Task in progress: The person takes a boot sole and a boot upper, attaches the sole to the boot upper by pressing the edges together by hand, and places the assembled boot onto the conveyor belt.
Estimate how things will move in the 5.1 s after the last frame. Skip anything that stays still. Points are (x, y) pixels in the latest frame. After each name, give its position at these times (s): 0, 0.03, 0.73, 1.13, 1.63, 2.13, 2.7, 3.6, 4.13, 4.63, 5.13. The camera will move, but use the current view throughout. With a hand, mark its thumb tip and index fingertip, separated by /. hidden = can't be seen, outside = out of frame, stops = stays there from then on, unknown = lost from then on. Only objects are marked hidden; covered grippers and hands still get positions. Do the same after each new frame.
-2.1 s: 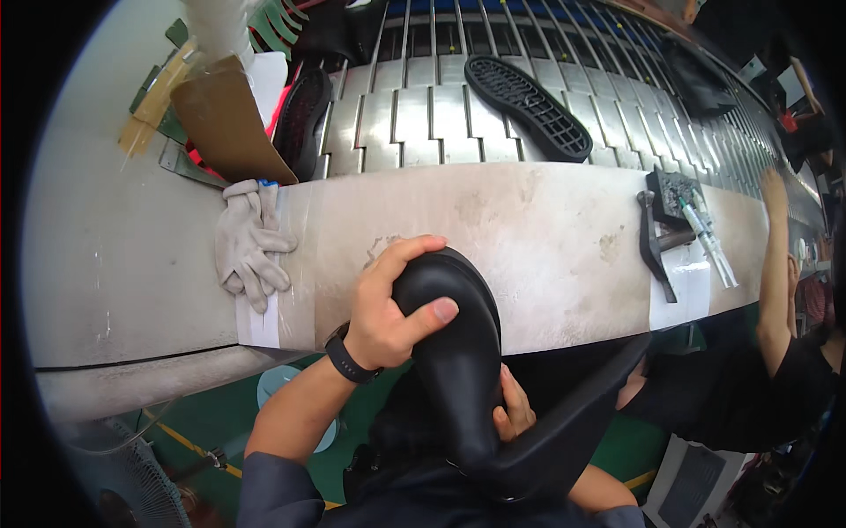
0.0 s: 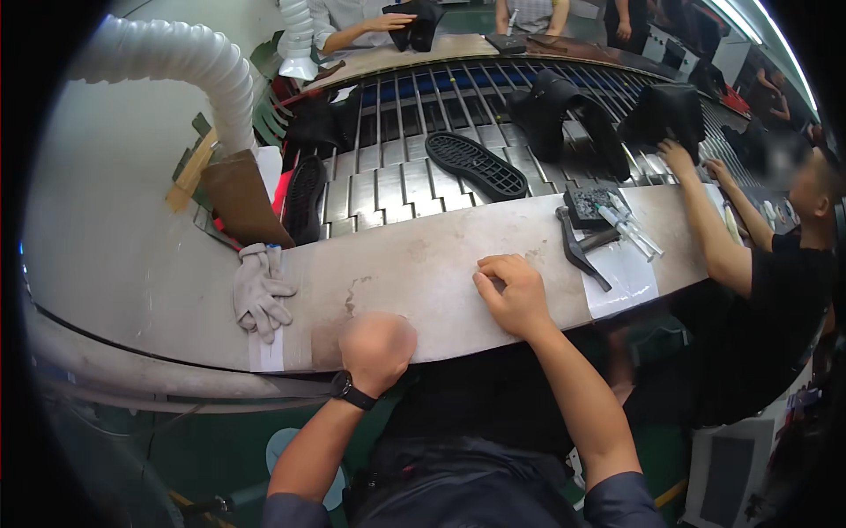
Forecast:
black rubber sole: (476, 165) (476, 165) (476, 165) (472, 169) (441, 204) (431, 304) (436, 297) (440, 276) (447, 286) (425, 303) (425, 303)
black rubber sole: (304, 198) (304, 198) (304, 198) (304, 198) (304, 198) (303, 192) (468, 166) (478, 165) stops
black zippered boot upper: hidden hidden hidden hidden hidden hidden hidden hidden (297, 184) (321, 113) (386, 365)
left hand: (409, 328)/(402, 320) (408, 328)/(402, 320) (373, 290)/(368, 277) (534, 199)/(514, 166) (474, 286)/(481, 246) (313, 214)/(285, 202) (450, 155)/(425, 149) (290, 218)/(285, 210) (368, 185)/(337, 180) (271, 23)/(275, 64) (161, 388)/(199, 368)
right hand: (479, 274)/(483, 273) (478, 275)/(482, 274) (467, 333)/(467, 306) (459, 331)/(457, 306) (499, 273)/(505, 246) (458, 296)/(465, 264) (472, 300)/(473, 267) (464, 303)/(469, 273) (463, 291)/(467, 268) (475, 274)/(477, 259) (589, 300)/(504, 227)

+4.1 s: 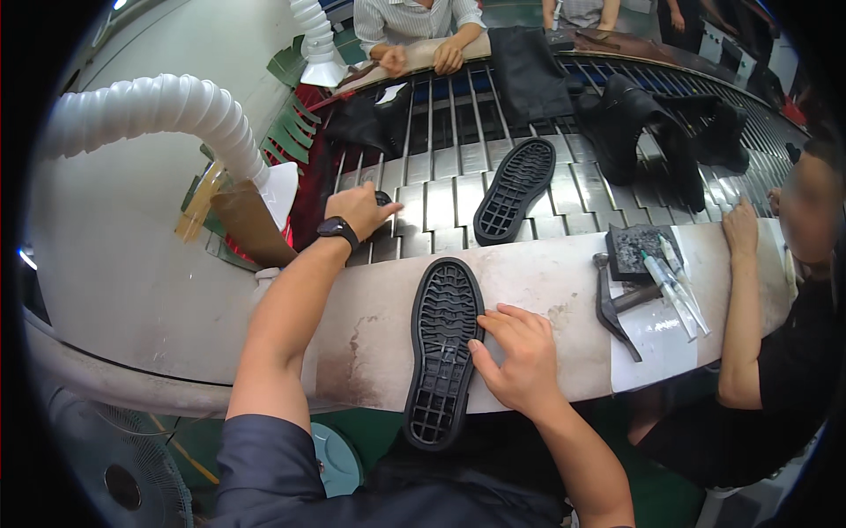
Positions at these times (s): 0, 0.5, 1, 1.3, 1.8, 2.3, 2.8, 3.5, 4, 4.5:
black rubber sole: (443, 351) (409, 374) (409, 374) (409, 374) (409, 374) (409, 374) (433, 368) (428, 460) (409, 452) hidden
black zippered boot upper: (324, 198) (311, 148) (327, 457) (384, 527) outside (542, 502) (563, 462) (578, 463) (567, 465) (558, 458)
left hand: (399, 200)/(367, 193) (233, 60)/(261, 94) (177, 402)/(201, 401) (245, 397)/(279, 415) (410, 457)/(468, 427) (517, 486)/(545, 413) (431, 273)/(433, 256) (393, 425)/(472, 418) (367, 435)/(443, 409) unknown
right hand: (476, 342)/(484, 317) (491, 326)/(497, 308) (511, 501)/(443, 378) outside unknown

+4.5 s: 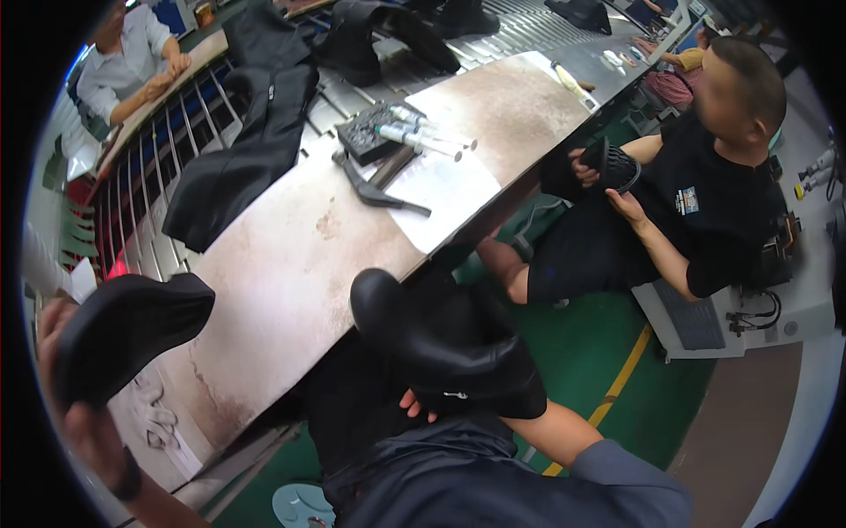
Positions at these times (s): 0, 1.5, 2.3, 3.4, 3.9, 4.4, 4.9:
black rubber sole: hidden (241, 368) (248, 368) (242, 367) (197, 453) (303, 407) (311, 424)
right hand: (435, 372)/(406, 378) (445, 357)/(418, 375) (440, 354)/(417, 375) (424, 354)/(409, 380) (427, 355)/(407, 383) (437, 356)/(411, 379) (445, 347)/(413, 371)

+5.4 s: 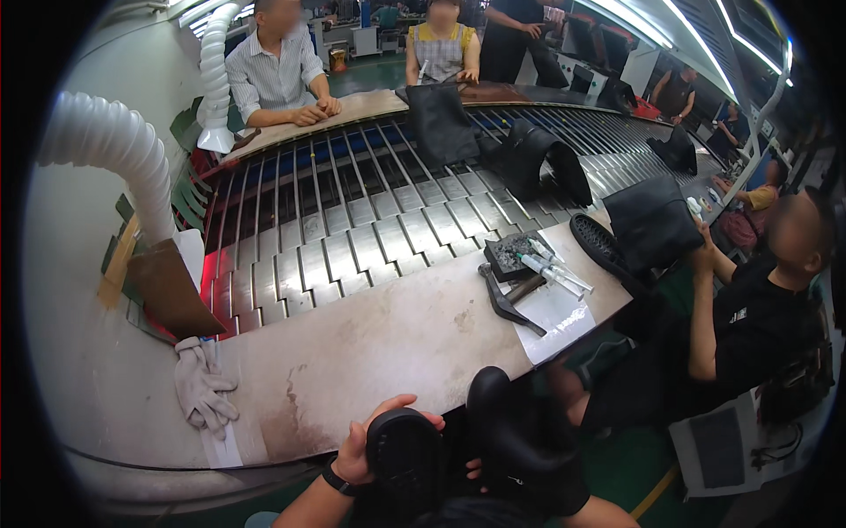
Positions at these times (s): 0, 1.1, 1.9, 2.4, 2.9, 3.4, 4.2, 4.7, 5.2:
black rubber sole: (406, 462) (369, 440) (364, 435) (373, 440) (364, 433) (324, 447) (351, 435) (356, 461) (375, 480)
black zippered boot upper: (522, 442) (491, 465) (474, 467) (495, 448) (486, 450) (495, 450) (491, 443) (490, 446) (485, 450)
left hand: (349, 417)/(415, 403) (284, 405)/(361, 368) (339, 449)/(359, 368) (328, 404)/(343, 378) (310, 397)/(301, 377) unknown
right hand: (515, 441)/(476, 453) (474, 445)/(424, 479) (480, 436)/(427, 468) (491, 426)/(446, 445) (483, 429)/(441, 448) (485, 432)/(438, 451) (497, 412)/(445, 432) (519, 406)/(462, 423) (496, 433)/(441, 451)

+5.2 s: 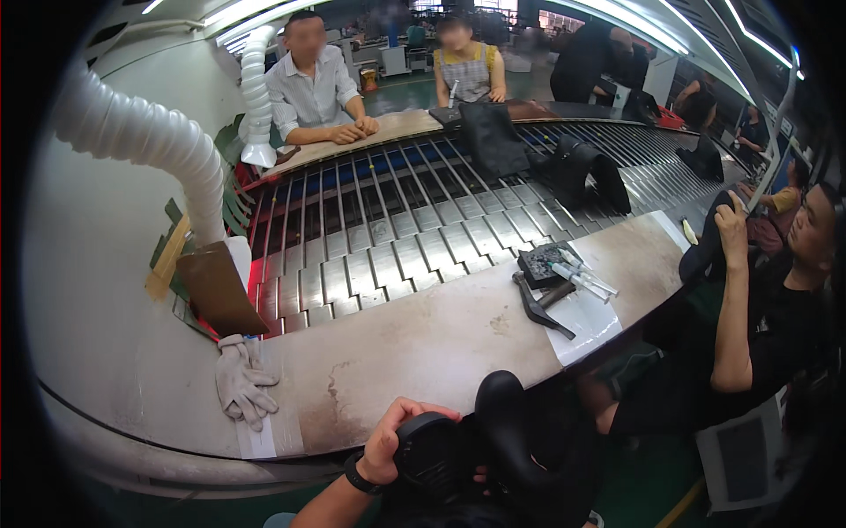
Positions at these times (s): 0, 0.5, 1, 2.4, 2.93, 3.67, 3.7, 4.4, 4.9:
black rubber sole: (434, 458) (437, 469) (418, 451) (405, 421) (406, 420) (437, 411) (437, 412) (441, 412) (465, 414)
black zippered boot upper: (526, 446) (512, 447) (535, 449) (454, 474) (456, 473) (475, 464) (475, 465) (473, 467) (502, 452)
left hand: (389, 430)/(427, 417) (373, 433)/(413, 420) (344, 418)/(419, 383) (410, 471)/(420, 379) (411, 471)/(423, 380) (418, 431)/(418, 396) (419, 429)/(419, 396) (447, 445)/(425, 377) (450, 444)/(445, 403)
right hand: (537, 430)/(484, 447) (524, 442)/(475, 457) (505, 460)/(482, 457) (444, 460)/(426, 469) (442, 461)/(426, 467) (452, 463)/(441, 479) (447, 466)/(441, 478) (451, 470)/(437, 481) (465, 472)/(450, 485)

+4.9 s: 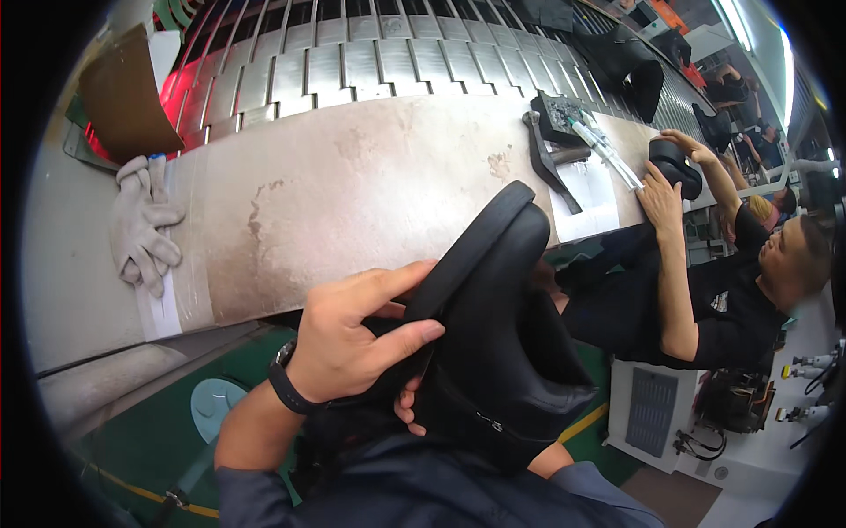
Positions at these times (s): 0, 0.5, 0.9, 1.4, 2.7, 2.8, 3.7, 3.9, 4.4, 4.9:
black rubber sole: (449, 277) (449, 277) (451, 282) (453, 237) (517, 107) (524, 103) (504, 82) (466, 78) (448, 83) (445, 89)
black zippered boot upper: (502, 343) (493, 347) (492, 347) (498, 344) (446, 135) (449, 127) (437, 105) (420, 109) (394, 132) (388, 139)
left hand: (433, 324)/(433, 259) (435, 318)/(435, 268) (441, 324)/(435, 277) (492, 307)/(433, 208) (465, 178)/(413, 34) (464, 181)/(413, 36) (465, 163)/(400, 37) (462, 145)/(388, 36) (430, 140)/(396, 42) (420, 138)/(389, 45)
right hand: (442, 362)/(419, 379) (444, 362)/(420, 380) (444, 354)/(419, 370) (446, 332)/(423, 344) (503, 40)/(516, 10) (517, 30)/(515, 16) (484, 11)/(478, 0) (458, 44)/outside (437, 94)/(447, 62) (442, 75)/(473, 108)

